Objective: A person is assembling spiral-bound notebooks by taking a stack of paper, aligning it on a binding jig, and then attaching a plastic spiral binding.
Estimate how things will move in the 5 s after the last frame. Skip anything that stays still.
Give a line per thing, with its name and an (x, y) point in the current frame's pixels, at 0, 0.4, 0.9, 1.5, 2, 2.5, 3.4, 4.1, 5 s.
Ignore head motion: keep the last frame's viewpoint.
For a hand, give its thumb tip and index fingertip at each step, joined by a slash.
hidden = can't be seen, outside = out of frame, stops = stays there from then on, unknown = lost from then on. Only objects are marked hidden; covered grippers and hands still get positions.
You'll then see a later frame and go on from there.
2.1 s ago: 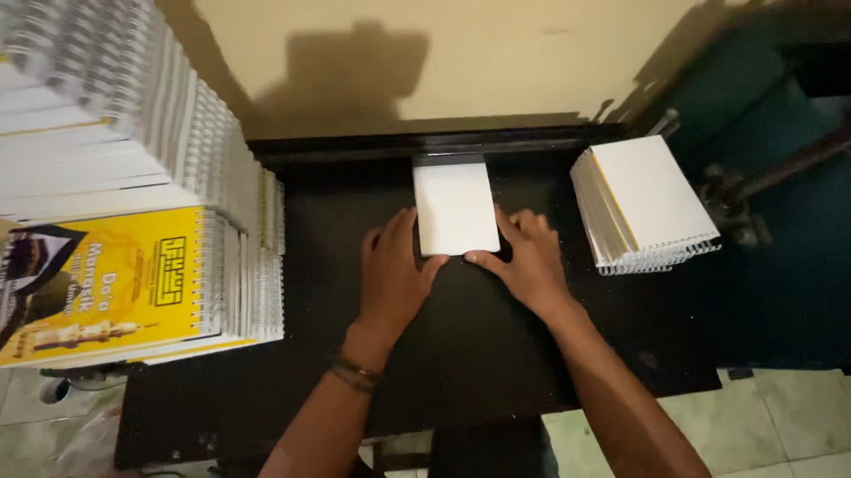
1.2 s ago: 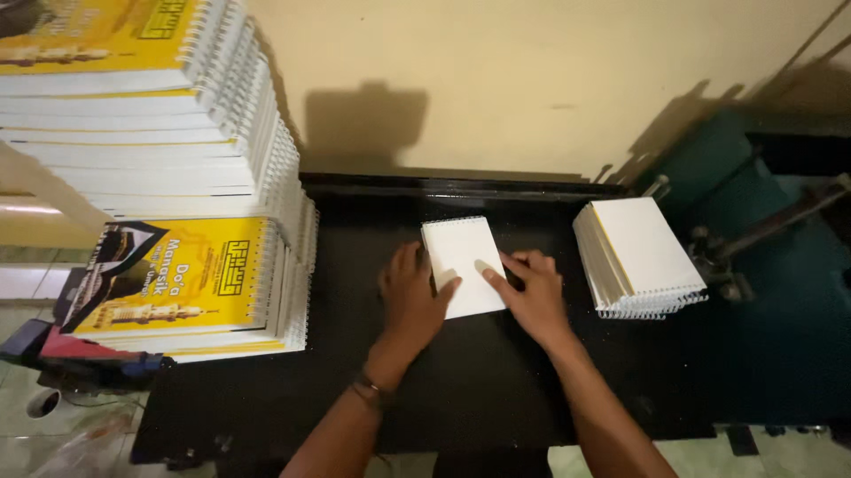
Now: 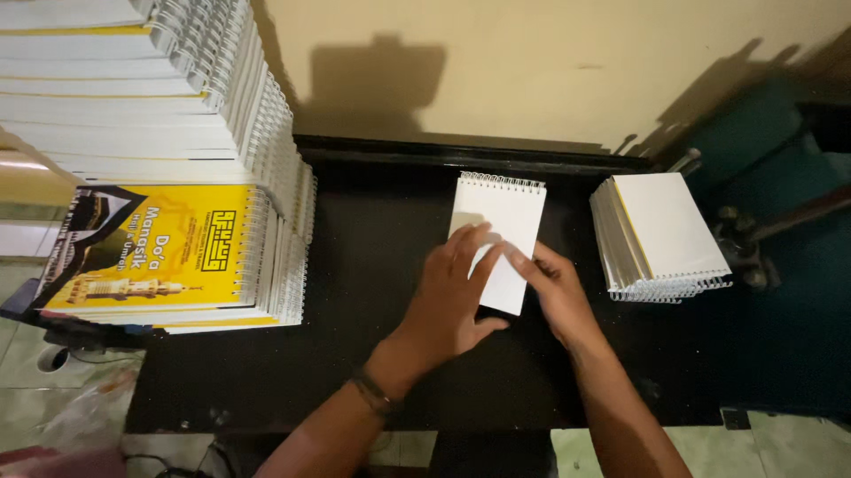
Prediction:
spiral notebook with yellow cover and white pages: (495, 239) (492, 240) (444, 216) (470, 248) (472, 248) (477, 246) (257, 280) (115, 257) (121, 252)
left hand: (499, 314)/(504, 244) (478, 274)/(475, 243) (424, 236)/(410, 207) (457, 257)/(432, 228) (452, 253)/(417, 202) (448, 251)/(435, 225) (154, 328)/(152, 270) outside (47, 318)/outside
right hand: (510, 257)/(502, 243) (484, 279)/(540, 203) (587, 236)/(597, 221) (511, 264)/(516, 244) (522, 253)/(522, 239) (519, 257)/(527, 239) (377, 270)/(385, 218) (200, 238)/(235, 192) (201, 249)/(243, 198)

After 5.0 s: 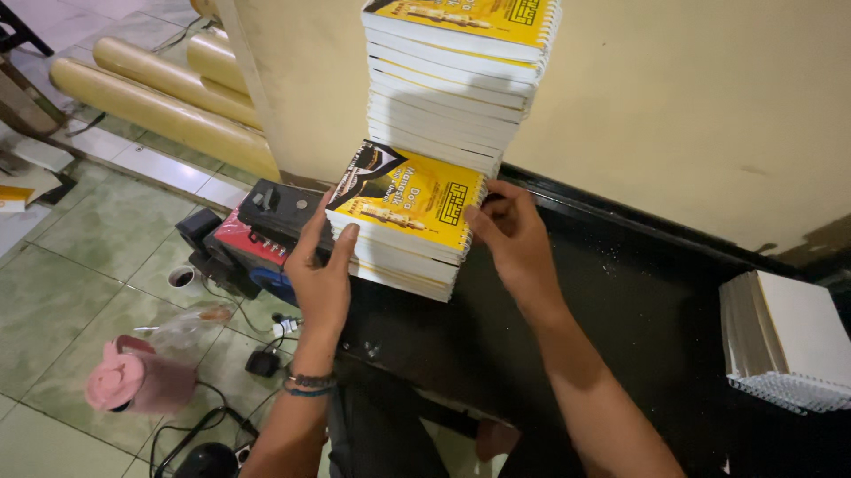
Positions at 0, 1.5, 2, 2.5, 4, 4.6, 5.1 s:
spiral notebook with yellow cover and white pages: (806, 329) (811, 332) (771, 431) (639, 372) (608, 338) (598, 324) (609, 270)
left hand: (353, 224)/(327, 192) (553, 356)/(560, 339) (607, 358)/(622, 340) (668, 363)/(660, 327) (584, 354)/(570, 316) (599, 370)/(581, 300) (617, 306)/(597, 248)
right hand: (464, 210)/(484, 187) (837, 404)/(843, 390) outside (690, 379)/(687, 344) (670, 326)/(671, 312) (612, 378)/(643, 340) (620, 313)/(649, 284)

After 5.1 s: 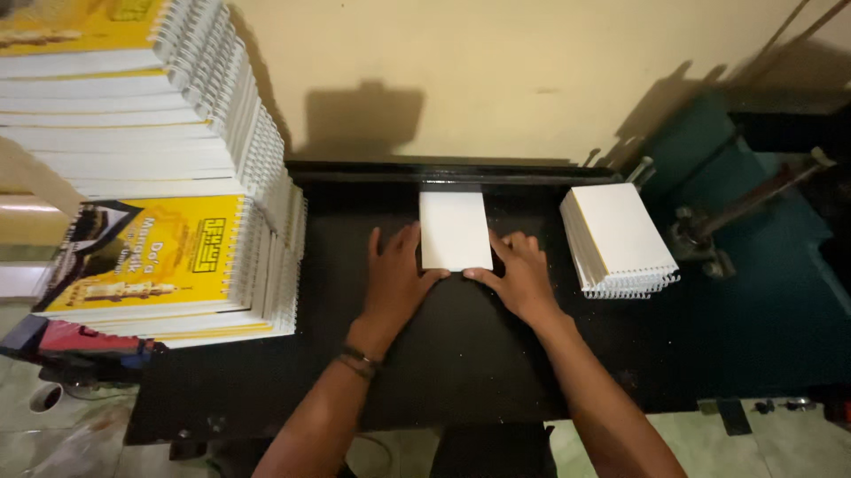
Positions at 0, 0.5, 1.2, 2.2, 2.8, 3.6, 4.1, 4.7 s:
spiral notebook with yellow cover and white pages: (455, 230) (453, 228) (454, 228) (456, 229) (455, 228) (444, 283) (466, 318) (460, 290)
left hand: (453, 270)/(420, 219) (448, 269)/(418, 221) (448, 269)/(420, 226) (448, 268)/(421, 230) (448, 270)/(421, 231) (428, 265)/(406, 253) (430, 306)/(436, 292) (451, 340)/(445, 296)
right hand: (464, 273)/(487, 233) (464, 270)/(486, 232) (466, 272)/(486, 231) (467, 272)/(486, 230) (469, 273)/(487, 229) (467, 269)/(476, 254) (496, 314)/(494, 297) (474, 319)/(465, 300)

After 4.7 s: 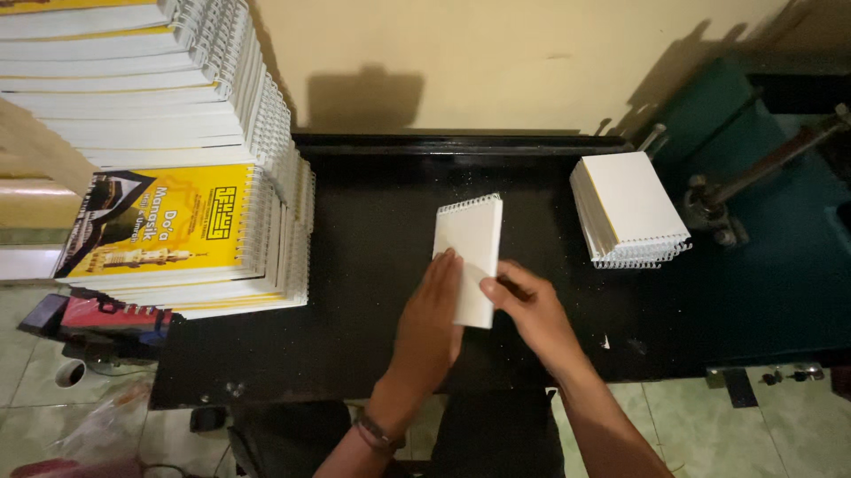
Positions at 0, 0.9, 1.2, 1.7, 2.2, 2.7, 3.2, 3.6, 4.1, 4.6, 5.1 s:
spiral notebook with yellow cover and white pages: (469, 258) (441, 272) (450, 283) (457, 285) (424, 285) (163, 208) (166, 212) (154, 214) (145, 214) (163, 219) (163, 219)
left hand: (460, 307)/(454, 263) (419, 309)/(410, 275) (428, 298)/(392, 251) (418, 294)/(412, 286) (365, 320)/(348, 269) (55, 234)/(14, 210) (56, 240)/(34, 225) outside/(7, 248) (56, 281)/(38, 254) (105, 327)/(59, 320) (430, 322)/(441, 306)
right hand: (483, 286)/(474, 268) (502, 270)/(501, 240) (500, 293)/(495, 274) (503, 290)/(502, 275) (489, 285)/(484, 251) (230, 204)/(263, 172) (212, 206)/(247, 176) (215, 211)/(243, 180) (196, 268)/(207, 184) (280, 289)/(290, 205) (638, 250)/(638, 237)

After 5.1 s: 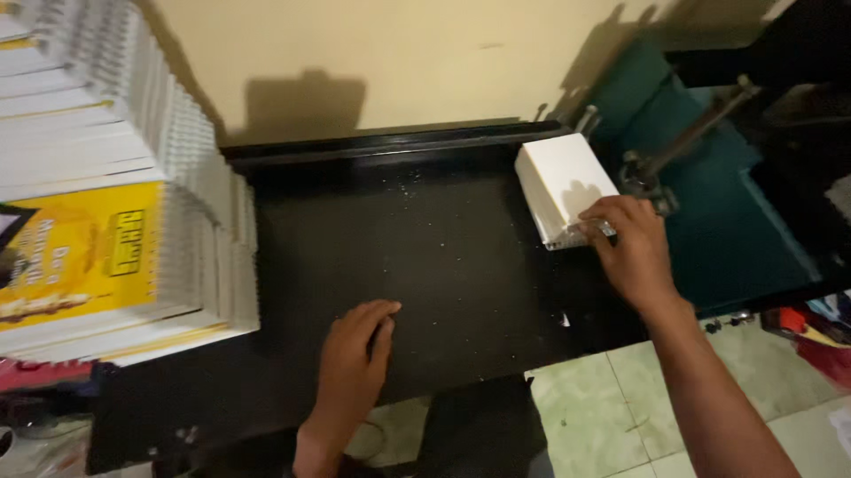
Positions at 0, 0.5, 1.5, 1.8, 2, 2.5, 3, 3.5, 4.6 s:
spiral notebook with blank white face: (572, 181) (574, 177) (470, 304) (475, 304) (479, 305) (482, 305) (468, 298) (428, 277) (423, 273)
left hand: (387, 326)/(396, 307) (398, 329)/(404, 305) (464, 306)/(446, 264) (474, 306)/(463, 262) (480, 310)/(467, 265) (484, 310)/(477, 268) (450, 317)/(437, 280) (409, 312)/(378, 278) (419, 328)/(376, 274)
right hand: (581, 227)/(579, 215) (606, 220)/(601, 214) (493, 302)/(474, 271) (513, 307)/(492, 280) (523, 305)/(507, 283) (520, 313)/(506, 280) (494, 285)/(490, 261) (441, 222)/(437, 211) (445, 329)/(463, 269)

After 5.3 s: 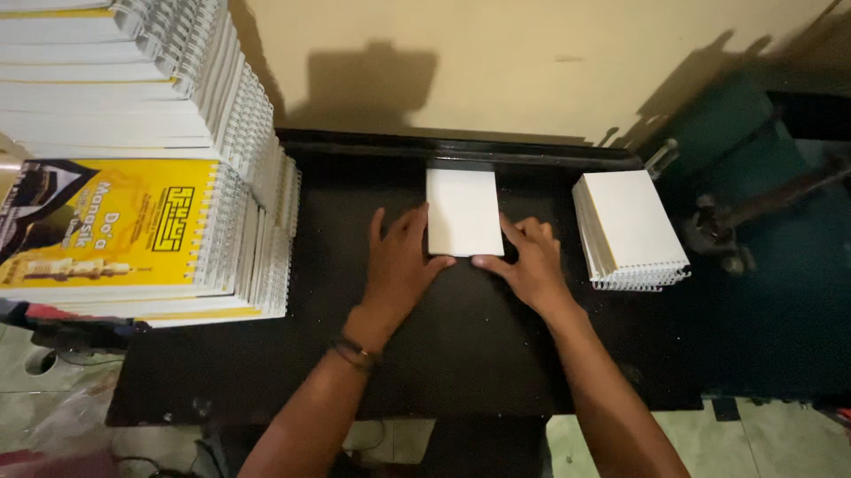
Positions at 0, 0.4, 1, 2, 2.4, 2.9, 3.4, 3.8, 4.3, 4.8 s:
spiral notebook with blank white face: (464, 211) (461, 211) (464, 214) (461, 210) (462, 211) (463, 209) (465, 207) (464, 212) (465, 211) (461, 257)
left hand: (453, 259)/(426, 200) (450, 253)/(426, 199) (453, 258)/(426, 202) (452, 252)/(424, 201) (451, 254)/(424, 205) (453, 251)/(425, 204) (451, 252)/(424, 203) (452, 252)/(425, 206) (452, 254)/(425, 206) (434, 245)/(409, 227)
right hand: (473, 262)/(499, 215) (474, 258)/(498, 213) (472, 265)/(500, 216) (471, 255)/(496, 210) (473, 259)/(496, 210) (474, 254)/(497, 210) (473, 254)/(498, 209) (475, 258)/(497, 210) (475, 258)/(496, 212) (496, 244)/(503, 242)

